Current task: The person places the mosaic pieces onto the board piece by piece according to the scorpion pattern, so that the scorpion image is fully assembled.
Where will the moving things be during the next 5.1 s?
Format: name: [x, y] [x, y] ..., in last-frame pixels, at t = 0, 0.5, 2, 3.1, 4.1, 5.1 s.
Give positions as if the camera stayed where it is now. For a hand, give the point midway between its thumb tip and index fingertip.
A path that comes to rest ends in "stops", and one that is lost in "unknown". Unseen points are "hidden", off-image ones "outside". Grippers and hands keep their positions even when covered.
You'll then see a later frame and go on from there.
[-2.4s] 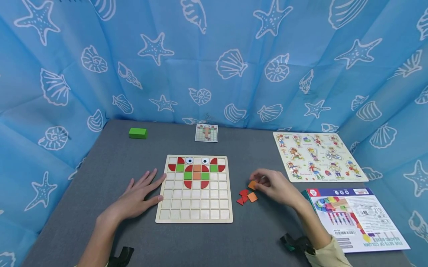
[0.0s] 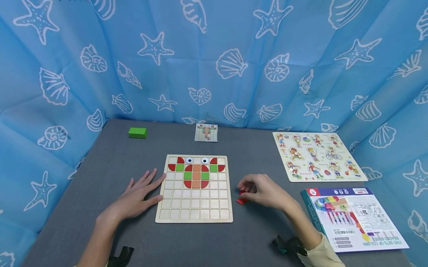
orange square tile: [253, 197] [253, 198] [198, 193] stops
red quarter-circle tile: [243, 192] [243, 192] [243, 192] hidden [243, 190] [197, 206]
right hand: [244, 193] [255, 199] [201, 193] [229, 187] [247, 191] [201, 210]

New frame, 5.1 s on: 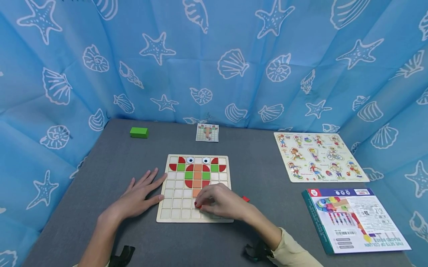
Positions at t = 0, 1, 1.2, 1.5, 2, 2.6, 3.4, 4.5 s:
red triangle tile: [246, 199] [246, 199] [246, 199] [246, 199] [246, 199] [246, 198] [245, 196] [205, 205]
right hand: [202, 209] [198, 209] [197, 210] [197, 210] [200, 207] [234, 196] [248, 197] [210, 204]

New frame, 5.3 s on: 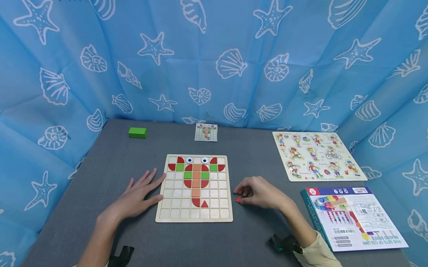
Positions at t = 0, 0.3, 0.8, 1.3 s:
red triangle tile: [239, 200] [238, 199] [220, 207] [205, 212]
right hand: [240, 197] [242, 201] [224, 210] [208, 216]

